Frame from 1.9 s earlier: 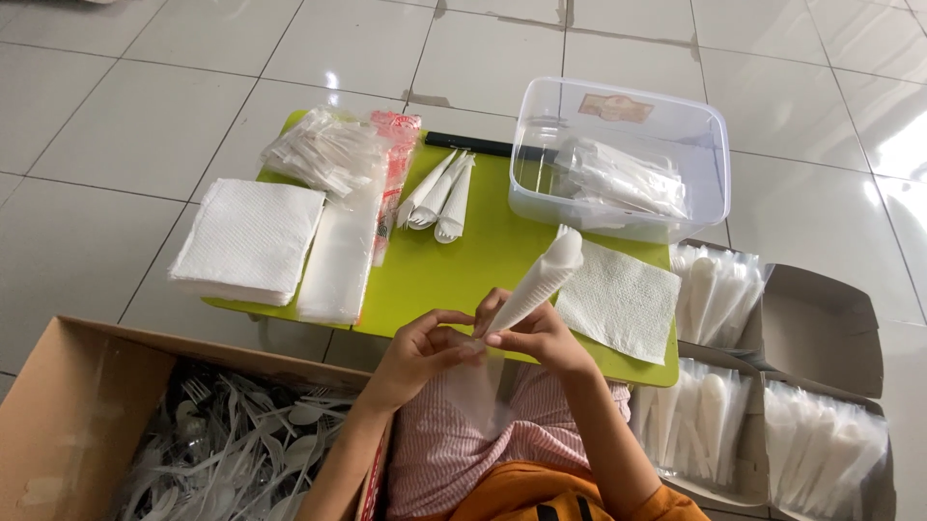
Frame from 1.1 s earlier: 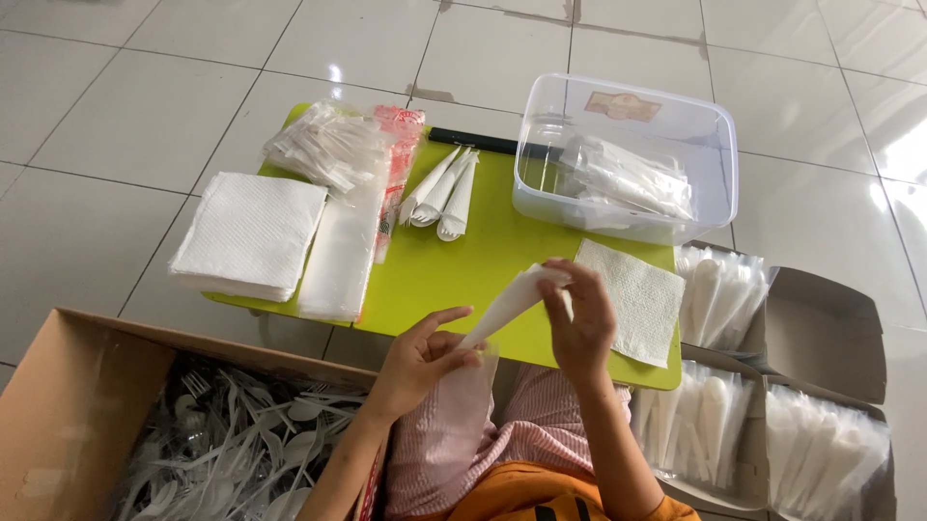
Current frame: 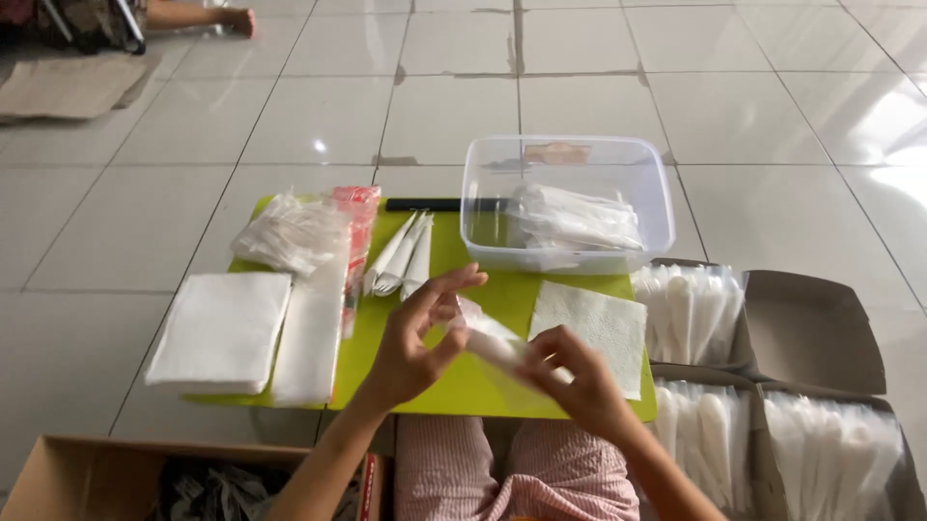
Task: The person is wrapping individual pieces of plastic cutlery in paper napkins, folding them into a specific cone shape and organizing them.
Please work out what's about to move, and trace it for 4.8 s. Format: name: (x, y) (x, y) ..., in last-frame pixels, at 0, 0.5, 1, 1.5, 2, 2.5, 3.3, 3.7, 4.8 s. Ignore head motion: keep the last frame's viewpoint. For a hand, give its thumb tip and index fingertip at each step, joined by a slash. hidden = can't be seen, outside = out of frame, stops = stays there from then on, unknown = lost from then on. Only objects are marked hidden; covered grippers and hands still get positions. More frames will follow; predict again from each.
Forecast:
napkin-wrapped cutlery cone: (501, 347) (580, 209) (555, 213) hidden hidden hidden hidden hidden hidden
clear plastic sleeve: (505, 359) (579, 211) (554, 216) hidden hidden hidden hidden hidden hidden
clear plastic sleeve: hidden hidden hidden hidden hidden (265, 337) (277, 337) (243, 367) (384, 412)
napkin-wrapped cutlery cone: (419, 260) (419, 260) (419, 260) (419, 260) (419, 260) (419, 260) (419, 260) (419, 260) (433, 360)
left hand: (463, 336)/(472, 268) (546, 196)/(550, 189) (506, 224)/(507, 219) (399, 286)/(401, 263) (282, 418)/(271, 400) (267, 412)/(257, 409) (291, 429)/(289, 406) (245, 454)/(232, 444) (384, 416)/(374, 400)
right hand: (525, 371)/(531, 356) (619, 228)/(625, 221) (610, 249)/(603, 241) (582, 226)/(575, 212) (331, 408)/(326, 387) (284, 405)/(284, 399) (286, 394)/(285, 386) (311, 362)/(307, 345) (441, 365)/(429, 344)

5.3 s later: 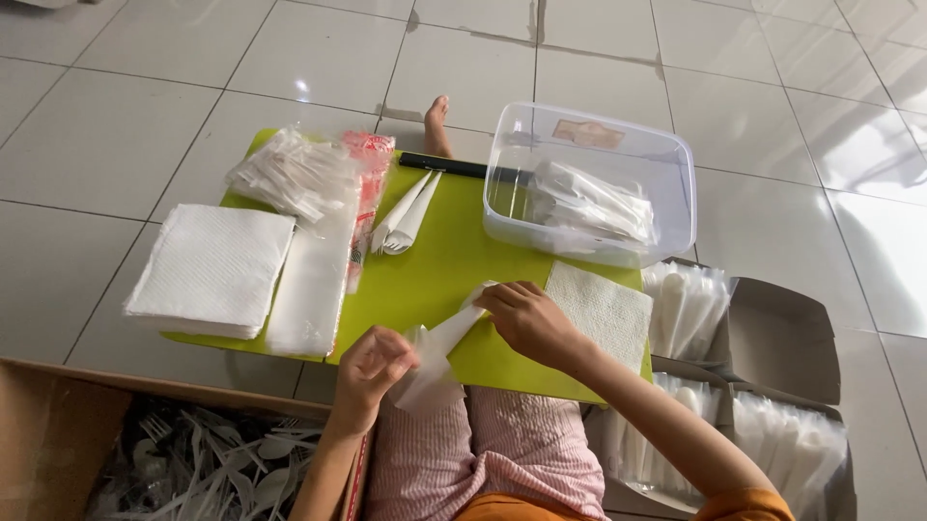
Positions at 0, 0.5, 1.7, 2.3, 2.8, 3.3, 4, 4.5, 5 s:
clear plastic sleeve: (423, 370) (412, 371) hidden hidden (505, 381) (507, 352) (502, 414) (487, 365) (497, 381)
napkin-wrapped cutlery cone: (453, 329) (459, 333) (442, 307) (437, 298) (433, 296) (568, 262) (597, 302) (614, 337) (608, 341)
left hand: (411, 365)/(408, 361) (396, 360)/(389, 356) unknown
right hand: (487, 317)/(478, 302) (506, 318)/(497, 316) (497, 301)/(499, 303) (489, 305)/(491, 303) (500, 309)/(502, 301) (539, 311)/(541, 305) (538, 316)/(546, 309) (545, 327)/(555, 326) (542, 334)/(555, 329)

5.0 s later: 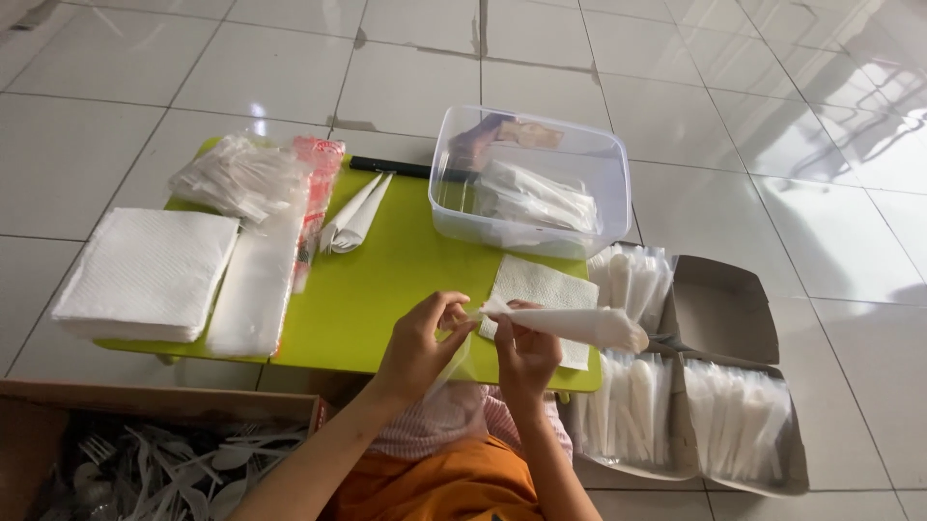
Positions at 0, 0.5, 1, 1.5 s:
napkin-wrapped cutlery cone: (565, 324) (561, 322) (561, 318) (538, 301)
right hand: (499, 319)/(511, 314) (495, 320)/(508, 313) (489, 318)/(502, 310) (475, 327)/(485, 313)

